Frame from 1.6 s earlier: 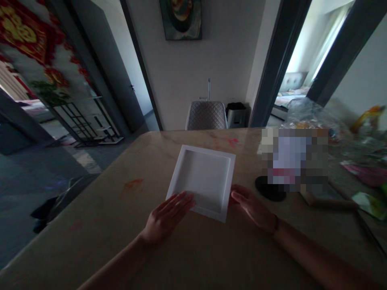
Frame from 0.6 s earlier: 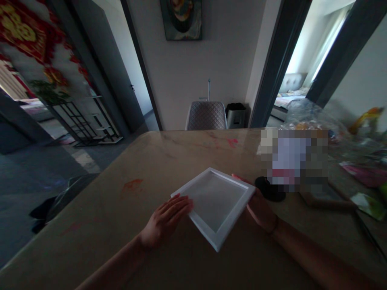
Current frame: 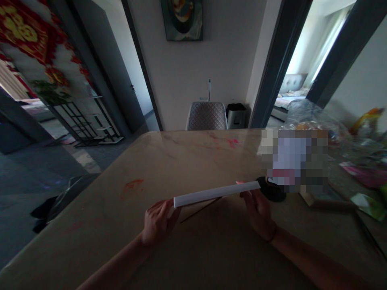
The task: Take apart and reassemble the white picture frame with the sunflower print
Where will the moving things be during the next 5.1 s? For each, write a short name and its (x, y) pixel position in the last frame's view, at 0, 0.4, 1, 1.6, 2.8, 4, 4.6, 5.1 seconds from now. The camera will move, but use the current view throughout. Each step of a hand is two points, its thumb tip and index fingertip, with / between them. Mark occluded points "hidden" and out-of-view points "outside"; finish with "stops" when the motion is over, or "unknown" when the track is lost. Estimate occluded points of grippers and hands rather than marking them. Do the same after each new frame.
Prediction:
white picture frame: (216, 194) (198, 185) (203, 197) (210, 200) (206, 182) (204, 189) (209, 192) (209, 192)
brown backing board with stand: (203, 208) (198, 186) (203, 197) (210, 200) (206, 182) (204, 188) (209, 192) (209, 192)
left hand: (176, 208)/(179, 203) (178, 198)/(178, 200) unknown
right hand: (242, 193)/(237, 190) (225, 197)/(225, 195) (236, 184)/(233, 176) (239, 182)/(239, 175) (234, 192)/(230, 181) (227, 206)/(219, 189) (227, 201)/(220, 189) (224, 208)/(218, 191)

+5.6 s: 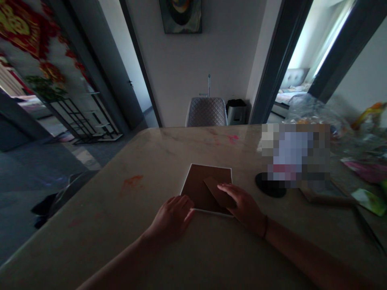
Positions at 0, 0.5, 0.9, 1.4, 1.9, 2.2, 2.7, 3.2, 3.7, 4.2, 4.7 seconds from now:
white picture frame: (208, 188) (208, 188) (208, 188) (210, 189) (212, 190) (211, 192) (213, 189) (215, 194) (216, 199) stops
brown backing board with stand: (208, 188) (208, 188) (208, 188) (210, 189) (212, 190) (211, 192) (213, 189) (215, 194) (216, 199) stops
left hand: (194, 210)/(192, 211) (189, 204)/(186, 195) (192, 205)/(186, 185) (192, 205)/(185, 184) (190, 202)/(186, 186) (185, 197)/(185, 192) (183, 201)/(190, 194) (183, 201)/(190, 190) (191, 205)/(191, 190) stops
right hand: (224, 204)/(217, 186) (223, 205)/(217, 187) (231, 203)/(216, 186) (230, 198)/(219, 184) (231, 198)/(220, 186) (224, 212)/(215, 193) (218, 222)/(212, 201) (204, 209)/(196, 209) (202, 212)/(193, 208) (202, 204)/(203, 207) (212, 184)/(208, 195)

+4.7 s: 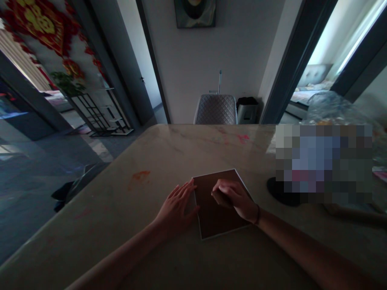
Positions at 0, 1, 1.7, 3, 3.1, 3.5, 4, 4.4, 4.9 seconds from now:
white picture frame: (223, 201) (226, 205) (226, 208) (225, 203) (226, 201) (224, 196) (212, 185) (205, 181) (204, 181)
brown backing board with stand: (223, 201) (226, 205) (225, 208) (225, 203) (226, 201) (224, 196) (212, 184) (205, 179) (204, 180)
left hand: (198, 207)/(197, 188) (198, 207)/(198, 190) (194, 204)/(195, 185) (199, 217)/(196, 185) (198, 216)/(198, 188) (195, 207)/(197, 191) (186, 196)/(189, 184) (186, 195)/(186, 183) (194, 204)/(188, 186)
right hand: (220, 185)/(216, 196) (218, 199)/(221, 198) (219, 196)/(223, 200) (220, 189)/(224, 196) (220, 187)/(224, 195) (219, 187)/(218, 188) (223, 186)/(220, 177) (224, 187)/(220, 177) (218, 200)/(218, 177)

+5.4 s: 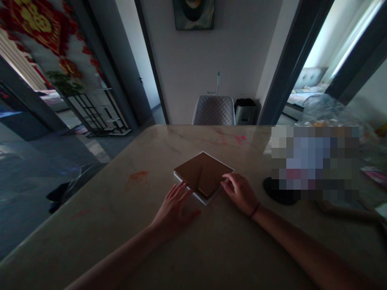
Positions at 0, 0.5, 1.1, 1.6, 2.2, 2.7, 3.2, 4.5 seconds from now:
brown backing board with stand: (203, 175) (200, 171) (202, 174) (221, 161) (237, 158) (240, 159) stops
sunflower print: hidden hidden hidden (198, 177) (197, 178) (197, 177) (201, 177) (208, 177)
left hand: (199, 212)/(194, 190) (196, 210)/(199, 191) (196, 211)/(201, 192) (194, 208)/(199, 191) (189, 203)/(195, 196) (188, 203)/(195, 196) (195, 211)/(203, 198) (194, 204)/(194, 186)
right hand: (223, 183)/(222, 178) (222, 181)/(215, 178) (224, 177)/(216, 176) (240, 168)/(240, 164) (239, 173)/(248, 162) (245, 180)/(250, 162) (228, 181)/(224, 170) (225, 174)/(228, 160)

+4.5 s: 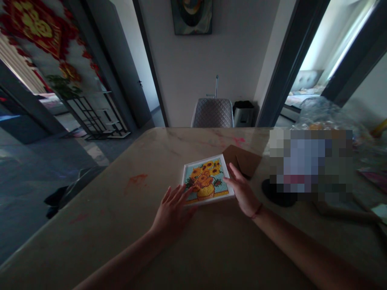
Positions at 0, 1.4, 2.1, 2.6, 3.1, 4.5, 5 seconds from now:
white picture frame: (207, 180) (200, 190) (197, 189) stops
sunflower print: (207, 180) (199, 188) (198, 184) (197, 184) (196, 186) (199, 184) (196, 178)
left hand: (193, 207)/(193, 188) (196, 214)/(197, 188) (189, 206)/(196, 202) (189, 207)/(198, 203) (190, 208)/(200, 202) (178, 187)/(174, 183) (174, 190)/(177, 188)
right hand: (224, 177)/(227, 163) (220, 190)/(214, 180) (221, 195)/(215, 185) (222, 193)/(219, 177) (215, 194)/(215, 180) (227, 184)/(225, 173) (218, 183)/(214, 184)

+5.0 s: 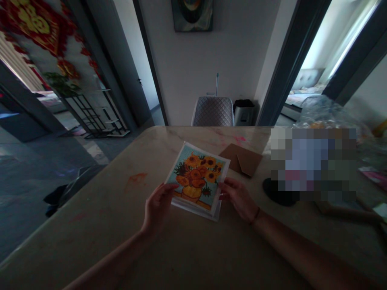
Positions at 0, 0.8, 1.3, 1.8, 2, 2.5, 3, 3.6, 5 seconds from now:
white picture frame: (195, 191) (195, 191) (195, 191) (195, 191) (195, 191) (195, 191) (195, 191) (195, 191) (203, 187)
sunflower print: (197, 177) (197, 174) (203, 179) (172, 168) (191, 170) (197, 188) (200, 191) (199, 183) (223, 163)
left hand: (174, 189)/(177, 187) (181, 201)/(173, 181) (185, 204)/(188, 191) (170, 191)/(157, 176) (176, 201)/(186, 190) (196, 218)/(205, 215) (181, 195)/(179, 184) (173, 188)/(167, 180) (182, 208)/(178, 207)
right hand: (219, 183)/(215, 183) (221, 183)/(219, 184) (220, 182)/(218, 181) (222, 181)/(219, 180) (223, 180)/(217, 181) (220, 184)/(219, 186) (224, 185)/(220, 182) (225, 177)/(221, 174) (243, 169)/(239, 166)

